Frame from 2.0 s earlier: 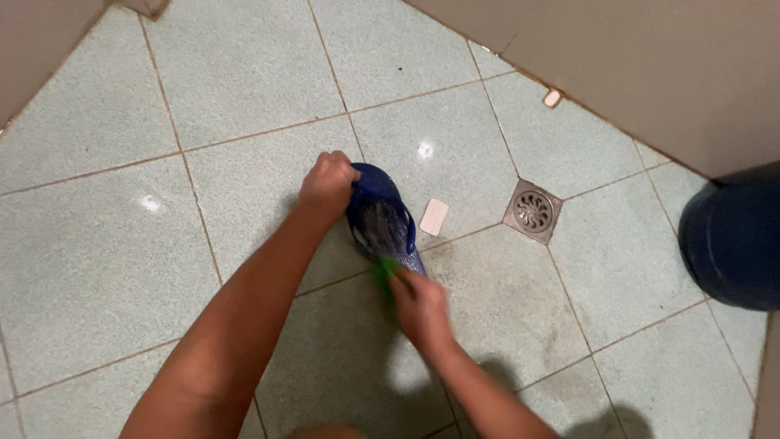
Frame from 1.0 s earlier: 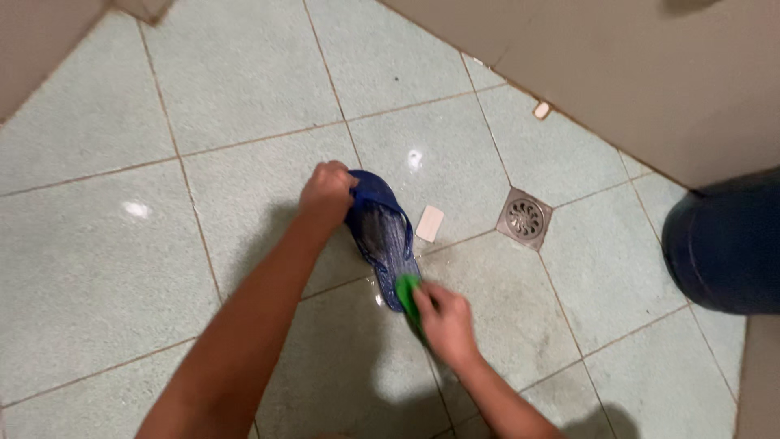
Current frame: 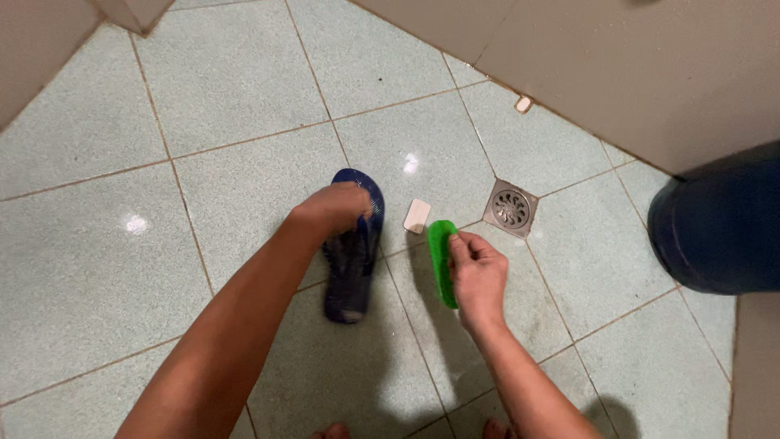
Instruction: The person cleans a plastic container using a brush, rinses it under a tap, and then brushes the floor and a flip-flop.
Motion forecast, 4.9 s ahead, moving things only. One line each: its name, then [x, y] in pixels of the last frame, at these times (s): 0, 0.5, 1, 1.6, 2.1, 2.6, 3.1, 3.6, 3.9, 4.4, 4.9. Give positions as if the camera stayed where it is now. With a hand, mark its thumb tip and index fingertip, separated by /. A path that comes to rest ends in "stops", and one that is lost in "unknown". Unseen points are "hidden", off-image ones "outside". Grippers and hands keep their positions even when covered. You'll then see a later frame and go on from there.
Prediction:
blue flip-flop: [352, 248] [356, 256] [357, 243] [353, 252] [355, 256] [355, 257] [355, 263] [354, 259] [359, 259] [372, 252] [384, 249]
green scrub brush: [442, 261] [395, 261] [390, 251] [370, 252] [370, 248] [365, 240] [357, 222] [363, 230] [369, 233] [361, 195] [396, 234]
left hand: [353, 220]/[362, 221] [346, 227]/[344, 206] [359, 201]/[341, 179] [344, 234]/[325, 205] [345, 233]/[324, 211] [342, 235]/[323, 214] [340, 235]/[325, 216] [342, 233]/[322, 215] [341, 233]/[325, 216] [346, 229]/[327, 221] [348, 227]/[332, 222]
right hand: [453, 237]/[446, 238] [402, 250]/[399, 239] [398, 241]/[395, 231] [380, 241]/[378, 234] [378, 234]/[376, 233] [372, 227]/[371, 227] [363, 209]/[363, 207] [369, 219]/[370, 221] [373, 227]/[372, 223] [368, 178]/[366, 178] [390, 224]/[393, 220]

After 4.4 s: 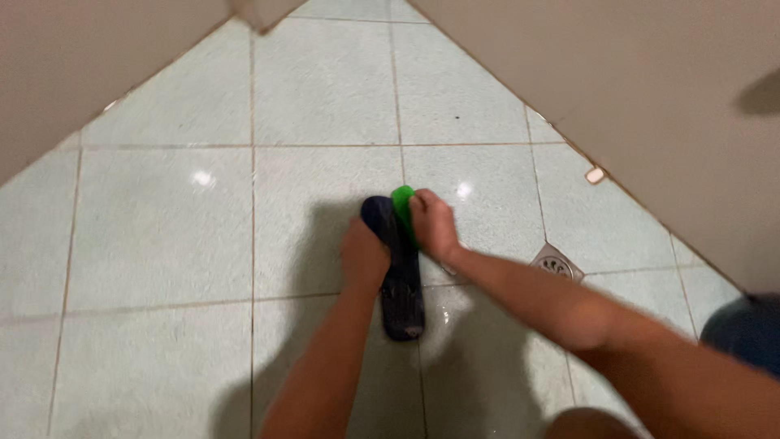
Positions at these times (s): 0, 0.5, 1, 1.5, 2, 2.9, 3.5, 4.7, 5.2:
blue flip-flop: [397, 268] [409, 269] [404, 272] [403, 270] [403, 263] [402, 262] [395, 276] [380, 282] [367, 294]
green scrub brush: [403, 212] [424, 258] [412, 267] [420, 273] [425, 291] [421, 268] [491, 306] [420, 279] [333, 232]
left hand: [380, 239]/[365, 227] [383, 239]/[369, 229] [384, 242]/[370, 234] [382, 242]/[368, 235] [382, 240]/[364, 232] [380, 235]/[367, 228] [402, 242]/[404, 241] [362, 270]/[344, 267] [337, 277]/[330, 275]
right hand: [414, 199]/[413, 199] [421, 247]/[426, 244] [414, 249]/[417, 247] [421, 251]/[424, 249] [431, 261]/[431, 259] [430, 252]/[431, 251] [499, 288]/[490, 284] [425, 269]/[419, 259] [344, 226]/[345, 228]

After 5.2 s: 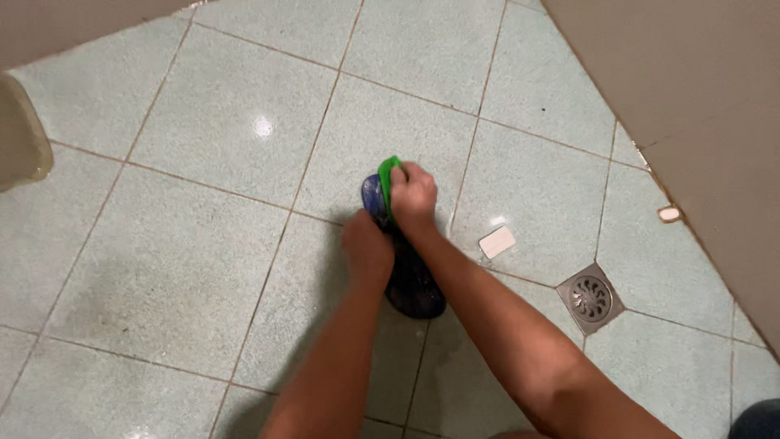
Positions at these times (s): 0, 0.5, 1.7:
green scrub brush: [389, 183] [383, 176] [401, 226]
right hand: [401, 180]/[401, 184] [395, 165]/[396, 167] [403, 213]/[406, 208]

